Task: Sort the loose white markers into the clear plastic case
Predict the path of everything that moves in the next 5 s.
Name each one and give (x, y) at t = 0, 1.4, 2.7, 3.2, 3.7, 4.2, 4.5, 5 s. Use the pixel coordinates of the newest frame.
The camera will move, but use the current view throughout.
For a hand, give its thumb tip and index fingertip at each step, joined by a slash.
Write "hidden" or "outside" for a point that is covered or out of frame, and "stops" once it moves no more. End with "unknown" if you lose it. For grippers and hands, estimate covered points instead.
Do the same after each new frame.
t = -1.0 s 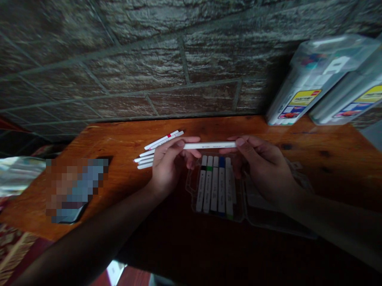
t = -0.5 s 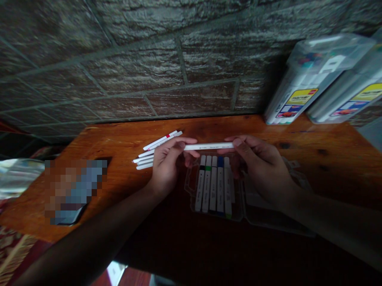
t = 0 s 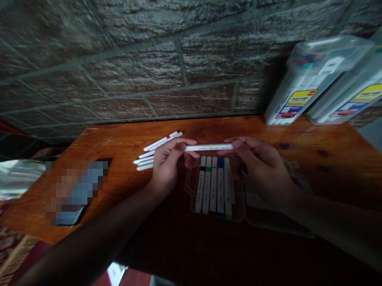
white marker with green ends: (209, 147) (222, 169) (211, 155) (207, 150) (207, 149) (206, 147) (210, 144) (212, 143)
left hand: (187, 142)/(196, 143) (211, 168)/(211, 170) (193, 146)/(197, 150) (188, 141)/(191, 146) (185, 139)/(190, 145) (188, 139)/(193, 145) (187, 137)/(193, 139) (189, 147)/(196, 134)
right hand: (230, 138)/(224, 144) (211, 172)/(219, 175) (222, 154)/(221, 157) (229, 146)/(222, 146) (233, 145)/(225, 145) (227, 142)/(224, 146) (230, 139)/(228, 143) (233, 136)/(232, 143)

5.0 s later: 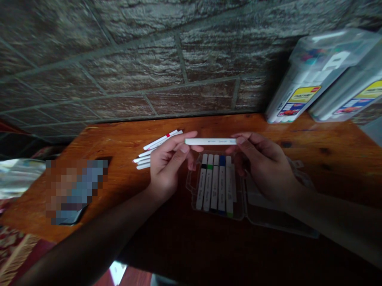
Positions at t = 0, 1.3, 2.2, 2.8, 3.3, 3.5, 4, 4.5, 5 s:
white marker with green ends: (212, 141) (225, 158) (215, 145) stops
left hand: (188, 146)/(195, 132) (211, 174)/(215, 167) (197, 151)/(199, 142) (192, 140)/(196, 142) (193, 145)/(199, 138) (194, 149)/(199, 139) (195, 144)/(198, 150) (200, 150)/(202, 143) (200, 149)/(203, 141)

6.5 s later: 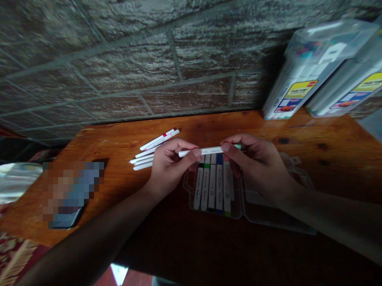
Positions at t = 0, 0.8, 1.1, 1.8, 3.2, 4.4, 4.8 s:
white marker with green ends: (209, 150) (215, 164) (215, 164) (204, 157) (200, 148) stops
left hand: (204, 151)/(199, 150) (212, 161)/(210, 168) (211, 161)/(211, 168) (195, 144)/(201, 152) (181, 130)/(186, 141) stops
right hand: (219, 145)/(221, 150) (208, 172)/(215, 168) (206, 172)/(214, 170) (210, 161)/(206, 160) (221, 153)/(211, 149) (218, 151)/(210, 149) (216, 156)/(208, 150)

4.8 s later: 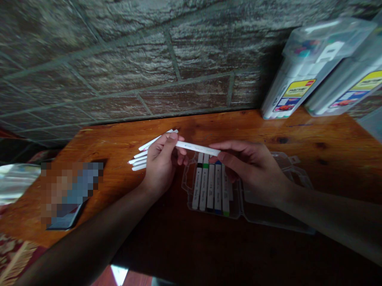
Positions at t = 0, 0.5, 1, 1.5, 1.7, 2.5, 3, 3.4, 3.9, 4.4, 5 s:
white marker with green ends: (198, 148) (197, 146) (197, 143) (196, 143) (196, 143) (195, 149) (195, 150) (197, 151) (202, 157) (210, 176) (213, 185)
left hand: (180, 132)/(184, 141) (178, 131)/(184, 136) (173, 133)/(181, 134) (172, 131)/(181, 134) (172, 130)/(181, 135) (177, 133)/(188, 130) (188, 143)/(192, 135) (196, 150)/(200, 143) (208, 165)/(211, 154) (214, 183)/(217, 170) (216, 192)/(224, 179)
right hand: (214, 156)/(206, 150) (217, 151)/(209, 147) (219, 146)/(211, 144) (218, 145)/(211, 144) (218, 145)/(211, 144) (210, 162)/(204, 160) (209, 168)/(200, 164) (208, 170)/(204, 171) (209, 170)/(202, 170) (208, 172)/(202, 172) (210, 175)/(203, 178)

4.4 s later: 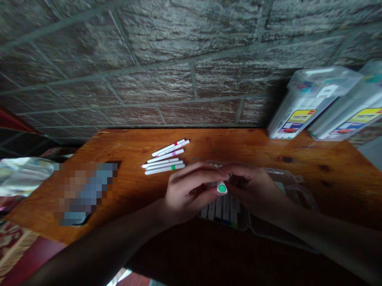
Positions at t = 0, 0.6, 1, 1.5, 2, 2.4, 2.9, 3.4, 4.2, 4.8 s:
white marker with green ends: (221, 186) (224, 194) (224, 194) (213, 173) (207, 163) (227, 158) (232, 166) (227, 186) (228, 192) (229, 193)
left hand: (227, 193)/(231, 180) (228, 201)/(237, 189) (227, 201)/(233, 187) (216, 177)/(219, 171) (205, 156)/(206, 158) (213, 163)/(209, 162) (220, 177)/(220, 173) (222, 182)/(226, 179) (224, 187)/(228, 182) (224, 186)/(228, 181)
right hand: (218, 182)/(212, 182) (220, 185)/(213, 187) (218, 187)/(212, 187) (219, 180)/(212, 182) (219, 178)/(216, 185) (240, 155)/(240, 151) (238, 169)/(235, 160) (232, 192)/(228, 185) (234, 198)/(227, 191) (234, 199)/(228, 191)

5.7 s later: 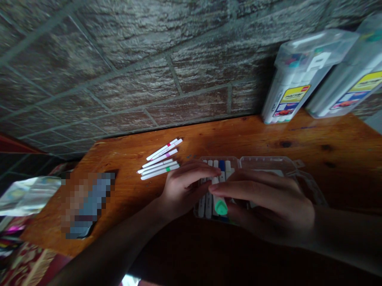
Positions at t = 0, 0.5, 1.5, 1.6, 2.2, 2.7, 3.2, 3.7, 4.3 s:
white marker with green ends: (218, 199) (218, 199) (218, 200) (217, 200) (218, 200) (222, 190) (226, 174) (199, 163) (207, 174)
left hand: (215, 183)/(221, 177) (217, 183)/(221, 178) (217, 183)/(221, 177) (217, 183)/(222, 179) (215, 184)/(221, 178) (218, 183)/(221, 175) (213, 176)/(213, 168) (195, 159)/(198, 155) (214, 178)/(222, 170)
right hand: (225, 201)/(212, 197) (224, 199)/(213, 194) (223, 200)/(210, 195) (221, 201)/(210, 195) (226, 199)/(213, 197) (228, 200)/(219, 196) (231, 178)/(234, 175) (214, 178)/(212, 177) (219, 182)/(218, 183)

